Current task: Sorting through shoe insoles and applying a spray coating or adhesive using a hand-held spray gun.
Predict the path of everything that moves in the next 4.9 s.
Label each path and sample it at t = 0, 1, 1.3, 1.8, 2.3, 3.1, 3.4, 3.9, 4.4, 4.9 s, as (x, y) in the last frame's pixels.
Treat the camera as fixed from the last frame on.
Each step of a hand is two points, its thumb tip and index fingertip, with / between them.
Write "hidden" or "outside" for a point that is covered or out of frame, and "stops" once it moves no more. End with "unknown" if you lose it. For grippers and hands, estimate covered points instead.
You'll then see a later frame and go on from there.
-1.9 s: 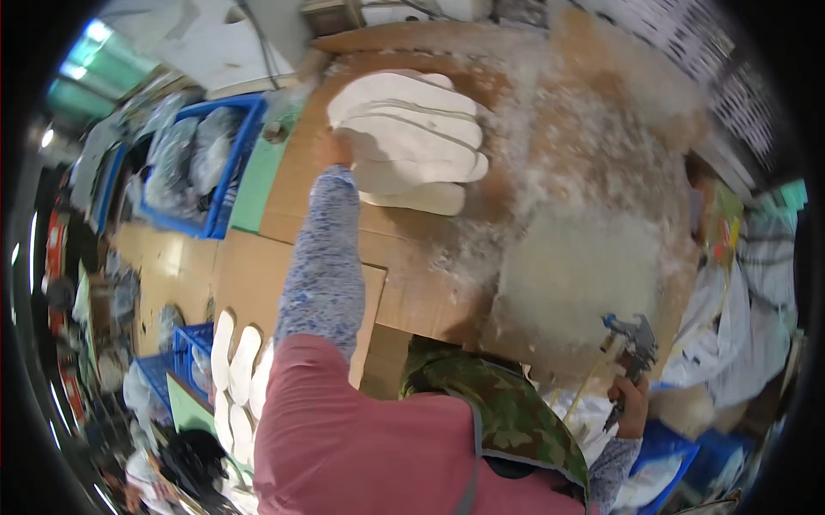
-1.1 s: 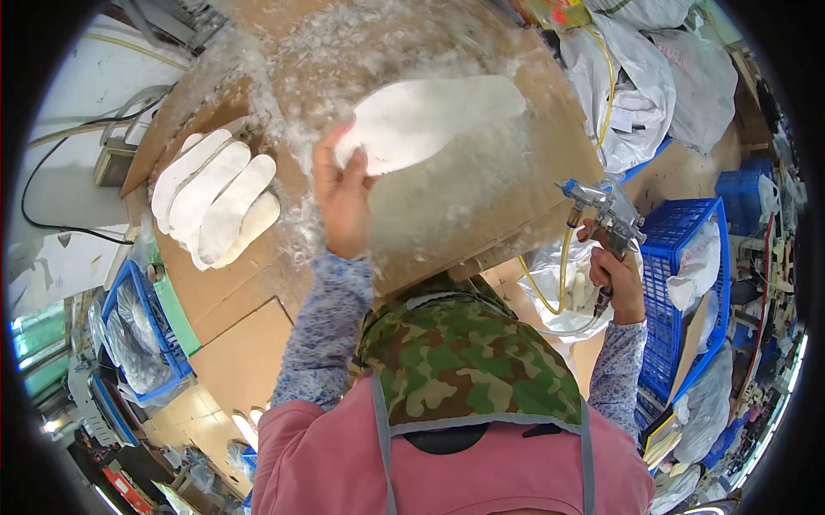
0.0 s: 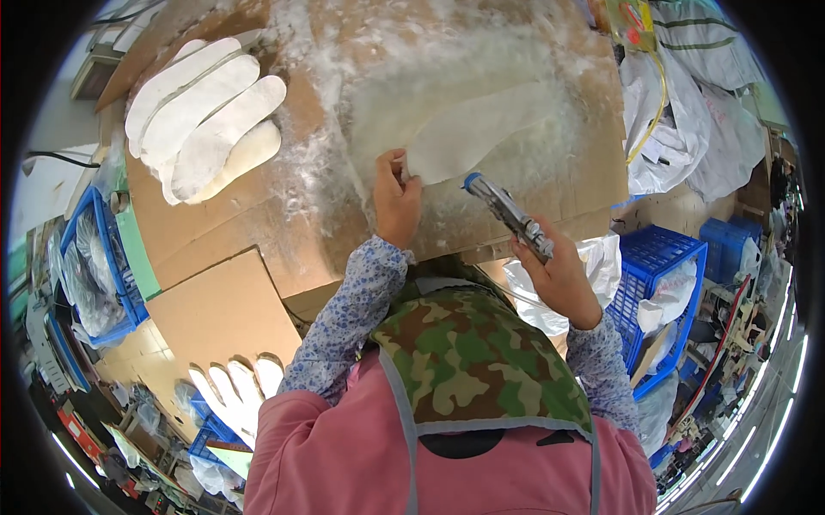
metal spray gun with blue nozzle: (513, 219) (594, 160) (614, 156) (648, 151) (548, 172) (529, 185) (540, 174) (546, 160) (550, 153) (571, 136)
right hand: (519, 249)/(521, 223) (586, 193)/(591, 178) (602, 179)/(606, 170) (646, 170)/(622, 165) (549, 203)/(543, 195) (530, 210)/(534, 201) (539, 199)/(543, 193) (540, 187)/(545, 186) (546, 180)/(545, 179) (567, 162)/(567, 165)

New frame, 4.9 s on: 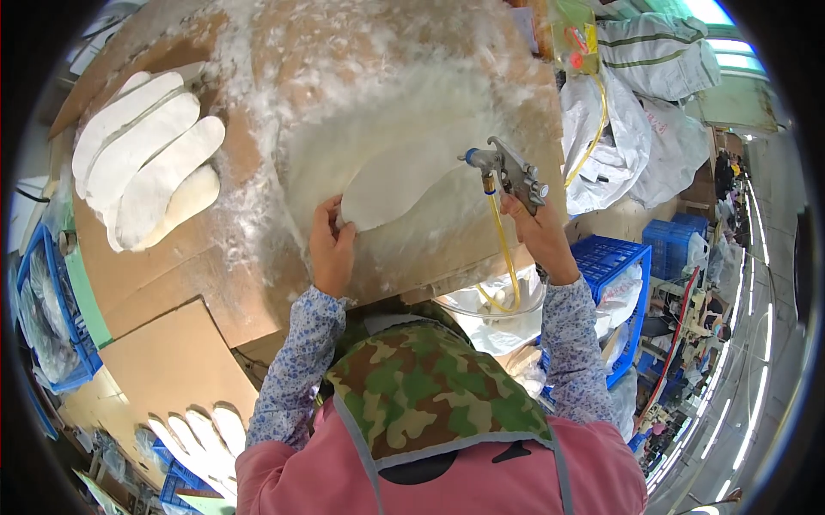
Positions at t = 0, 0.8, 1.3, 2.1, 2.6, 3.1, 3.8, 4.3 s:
metal spray gun with blue nozzle: (509, 173) (524, 164) (433, 224) (498, 181) (536, 162) (452, 211) (539, 170) (590, 203)
white shoe insole: (409, 171) (408, 170) (413, 168) (409, 171) (407, 171) (414, 166) (411, 170) (457, 219)
left hand: (350, 225)/(343, 199) (348, 226)/(341, 200) (350, 223)/(342, 198) (351, 223)/(344, 198) (349, 224)/(341, 198) (347, 221)/(341, 198) (350, 221)/(345, 195) (412, 255)/(406, 190)
right hand: (505, 199)/(506, 201) (517, 187)/(513, 191) (439, 251)/(441, 238) (492, 206)/(491, 204) (528, 184)/(523, 188) (454, 238)/(454, 228) (532, 186)/(522, 193) (590, 220)/(573, 209)

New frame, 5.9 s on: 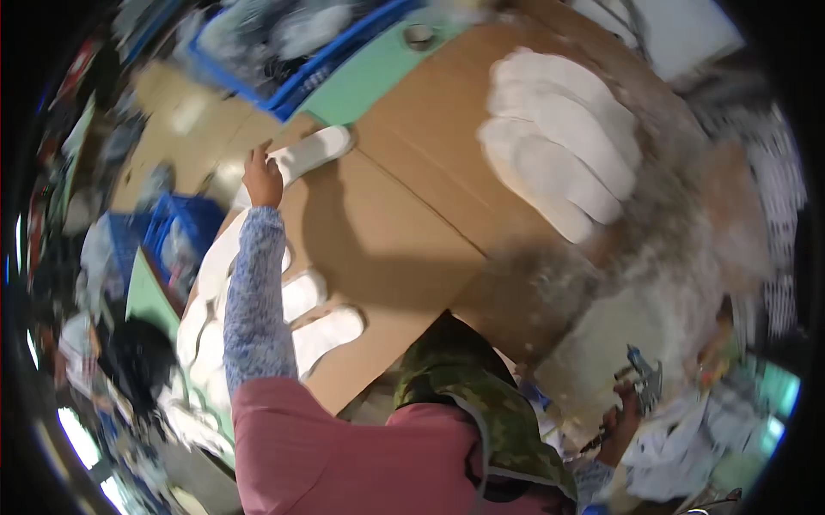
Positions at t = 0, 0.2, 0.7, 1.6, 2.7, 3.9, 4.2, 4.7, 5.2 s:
metal spray gun with blue nozzle: (643, 380) (648, 391) (631, 416) (619, 391) (636, 384) (648, 399) (639, 395) (624, 387) (654, 418)
white shoe insole: (562, 173) (562, 173) (649, 214) (608, 327) (609, 328) (608, 329) (608, 329) (612, 331) (624, 341)
left hand: (277, 156)/(273, 139) (477, 133)/(483, 125) (660, 210)/(659, 204) (580, 308)/(583, 294) (581, 312)/(585, 302) unknown
right hand: (633, 396)/(628, 388) (636, 402)/(630, 392) (625, 419)/(621, 408) (611, 403)/(611, 394) (630, 393)/(627, 391) (638, 404)/(633, 405) (630, 401)/(627, 400) (615, 397)/(618, 394) (640, 428)/(640, 416)

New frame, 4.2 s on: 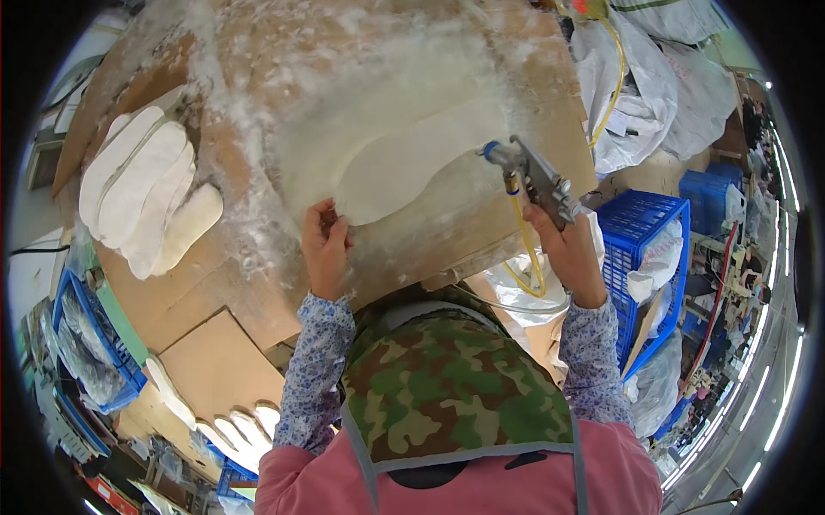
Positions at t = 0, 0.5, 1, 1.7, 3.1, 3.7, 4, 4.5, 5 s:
metal spray gun with blue nozzle: (538, 179) (494, 209) (599, 187) (488, 213) (548, 246) (530, 243) (435, 241) (410, 236) (447, 194)
white shoe insole: (412, 161) (417, 157) (367, 225) (202, 362) hidden (187, 389) stops
white shoe insole: (138, 182) (138, 182) (138, 182) (138, 182) (96, 176) (395, 148) (385, 153) (371, 152) (372, 149)
left hand: (340, 220)/(333, 205) (347, 217)/(342, 204) (303, 293)/(296, 260) (213, 429)/(202, 425) (89, 180)/(77, 168) (319, 186)/(303, 177) (315, 205)/(304, 191) (324, 205)/(317, 190) (323, 206)/(316, 192)
right hand: (530, 208)/(533, 201) (496, 241)/(501, 223) (593, 222)/(576, 202) (508, 256)/(489, 232) (542, 274)/(533, 262) (524, 271)/(515, 259) (445, 278)/(442, 248) (421, 268)/(426, 243) (451, 225)/(462, 212)

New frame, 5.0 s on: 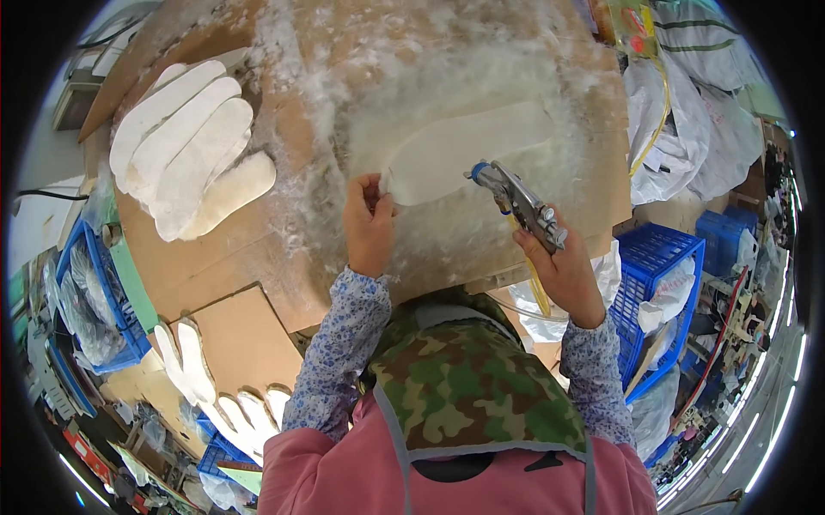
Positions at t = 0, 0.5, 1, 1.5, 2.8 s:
metal spray gun with blue nozzle: (520, 203) (557, 182) (586, 169) (589, 173) (490, 185)
white shoe insole: (462, 148) (468, 146) (472, 146) (474, 148) (216, 360)
left hand: (386, 195)/(380, 179) (384, 199)/(378, 182) (383, 199)/(377, 181) (382, 198)/(375, 182) (227, 390)/(222, 387)
right hand: (521, 234)/(530, 223) (552, 210)/(558, 203) (576, 195)/(581, 190) (580, 198)/(584, 194) (502, 226)/(486, 199)

